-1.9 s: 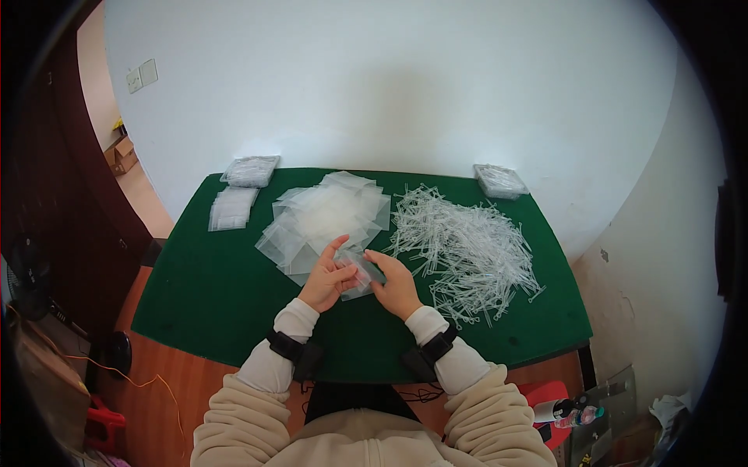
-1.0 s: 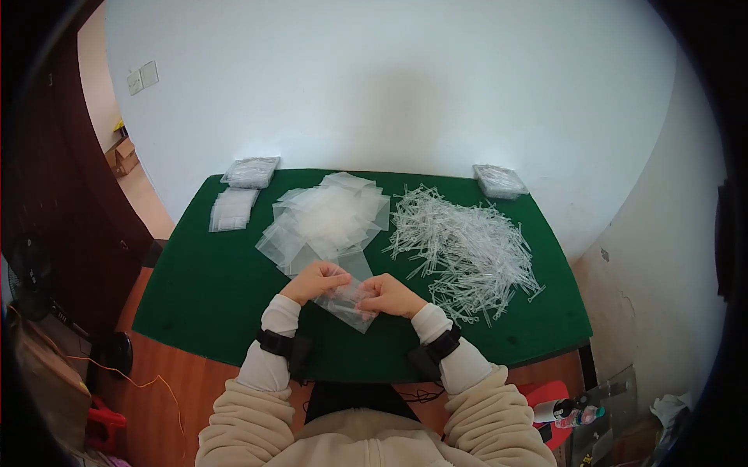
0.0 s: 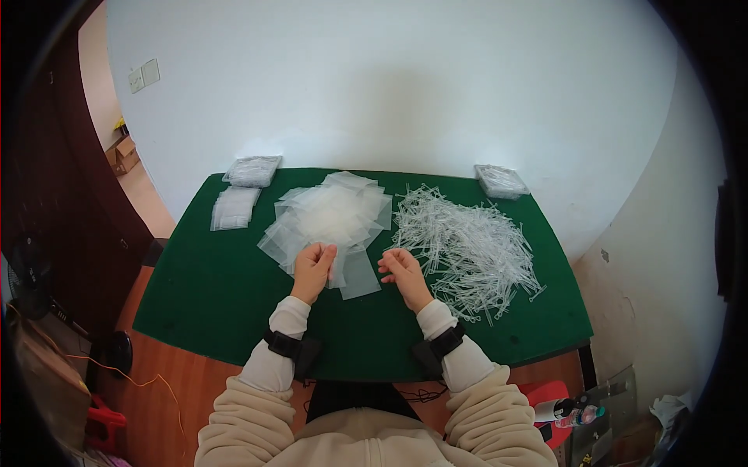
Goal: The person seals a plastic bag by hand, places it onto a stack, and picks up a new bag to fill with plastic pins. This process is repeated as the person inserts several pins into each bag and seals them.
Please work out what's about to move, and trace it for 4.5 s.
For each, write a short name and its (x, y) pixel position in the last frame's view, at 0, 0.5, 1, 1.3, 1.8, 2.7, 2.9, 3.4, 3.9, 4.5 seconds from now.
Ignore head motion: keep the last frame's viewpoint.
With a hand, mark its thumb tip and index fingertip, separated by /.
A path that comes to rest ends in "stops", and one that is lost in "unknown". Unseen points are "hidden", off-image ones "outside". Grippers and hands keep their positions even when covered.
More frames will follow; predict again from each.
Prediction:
clear zip bag of plastic pins: (337, 267) (351, 266) (374, 319) (375, 320) (378, 316) (381, 301) (377, 311) (384, 304) (378, 298) (372, 306)
left hand: (336, 246)/(329, 263) (331, 247)/(332, 255) (372, 296)/(367, 300) (374, 295)/(367, 300) (369, 285)/(364, 284) (364, 277)/(364, 281) (367, 281)/(366, 284) (368, 287)/(365, 286) (359, 277)/(354, 275) (362, 278)/(359, 274)
right hand: (386, 254)/(383, 255) (368, 283)/(366, 270) (385, 265)/(382, 265) (371, 282)/(371, 285) (373, 278)/(374, 281) (383, 265)/(383, 268) (372, 277)/(372, 276) (382, 268)/(382, 270) (387, 261)/(387, 257) (370, 280)/(372, 278)

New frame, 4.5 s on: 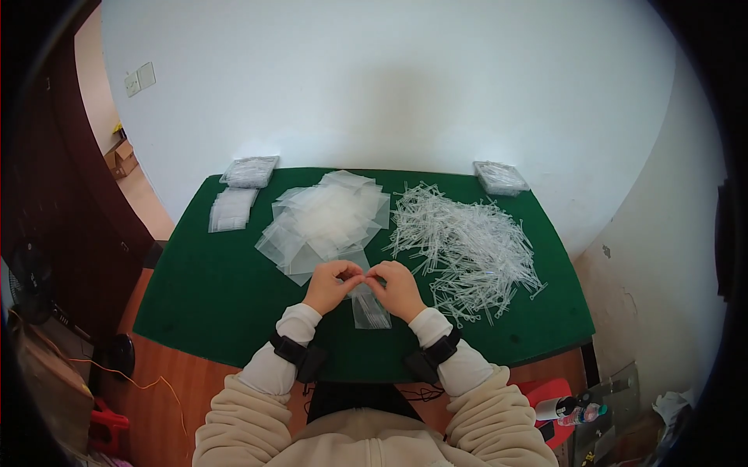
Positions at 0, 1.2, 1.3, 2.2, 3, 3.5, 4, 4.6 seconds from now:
left hand: (360, 278)/(357, 274) (363, 285)/(360, 281) (362, 283)/(359, 279) (368, 291)/(374, 284) (365, 284)/(363, 290) (359, 278)/(357, 281) stops
right hand: (368, 280)/(370, 278) (371, 277)/(373, 277) (374, 272)/(376, 273) (372, 270)/(371, 276) (368, 278)/(368, 282) (380, 264)/(382, 269) (375, 274)/(375, 267) (372, 281)/(374, 280)

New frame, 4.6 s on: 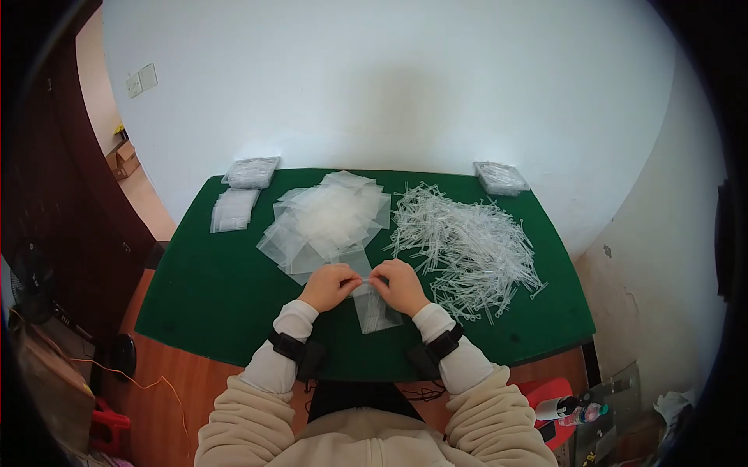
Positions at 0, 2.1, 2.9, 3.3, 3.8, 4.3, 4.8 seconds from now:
clear zip bag of plastic pins: (375, 308) (380, 312) (363, 311) (360, 315) (375, 302) (378, 315) (374, 305)

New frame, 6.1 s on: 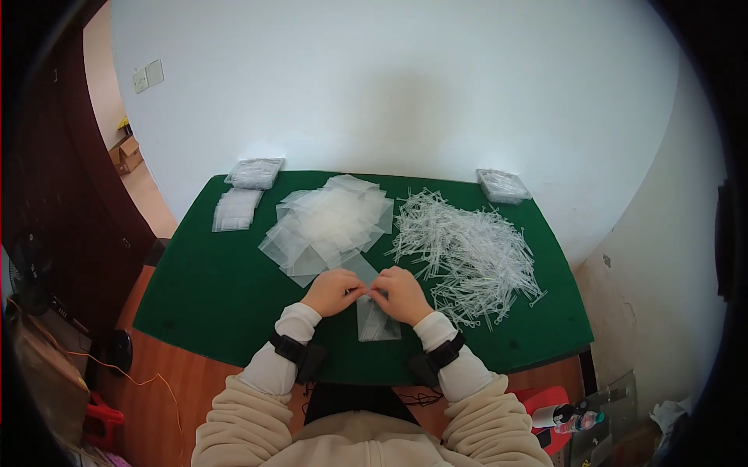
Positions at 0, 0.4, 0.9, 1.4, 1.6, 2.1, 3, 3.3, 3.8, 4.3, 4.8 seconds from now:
clear zip bag of plastic pins: (378, 318) (378, 320) (374, 308) (363, 325) (361, 323) (359, 318) (373, 309) (377, 315) (380, 322) (375, 310) (383, 303)
right hand: (375, 291)/(377, 289) (371, 295)/(375, 292) (389, 282)/(391, 282) (372, 296)/(377, 297) (373, 295)/(377, 295) (376, 285)/(380, 283) (393, 280)/(395, 278) (378, 286)/(381, 282) (372, 295)/(375, 293) (387, 283)/(391, 281) (393, 273)/(392, 272)

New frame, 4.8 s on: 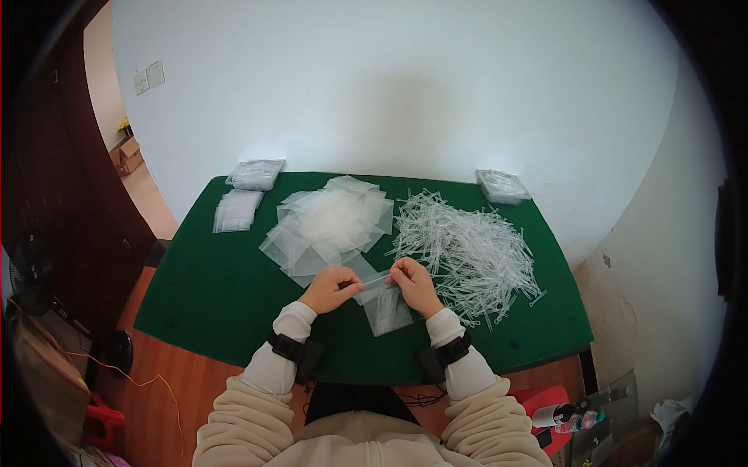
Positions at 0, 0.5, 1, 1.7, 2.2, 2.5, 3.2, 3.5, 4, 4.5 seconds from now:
clear zip bag of plastic pins: (383, 304) (381, 314) (373, 312) (374, 322) (387, 299) (380, 322) (370, 280) (375, 271) (280, 234) (236, 222)
left hand: (358, 288)/(354, 287) (368, 296)/(374, 285) (367, 287)/(366, 291) (368, 292)/(366, 291) (358, 284)/(355, 282) (370, 296)/(364, 299) (351, 267)/(353, 274) (350, 260)/(352, 267) (270, 230)/(274, 235) (219, 217)/(218, 222)
right hand: (393, 274)/(391, 273) (379, 276)/(377, 277) (374, 282)/(373, 285) (375, 285)/(375, 287) (394, 272)/(392, 272) (376, 286)/(375, 287) (393, 266)/(393, 270) (391, 279)/(391, 282) (381, 285)/(381, 289) (380, 292)/(381, 296)

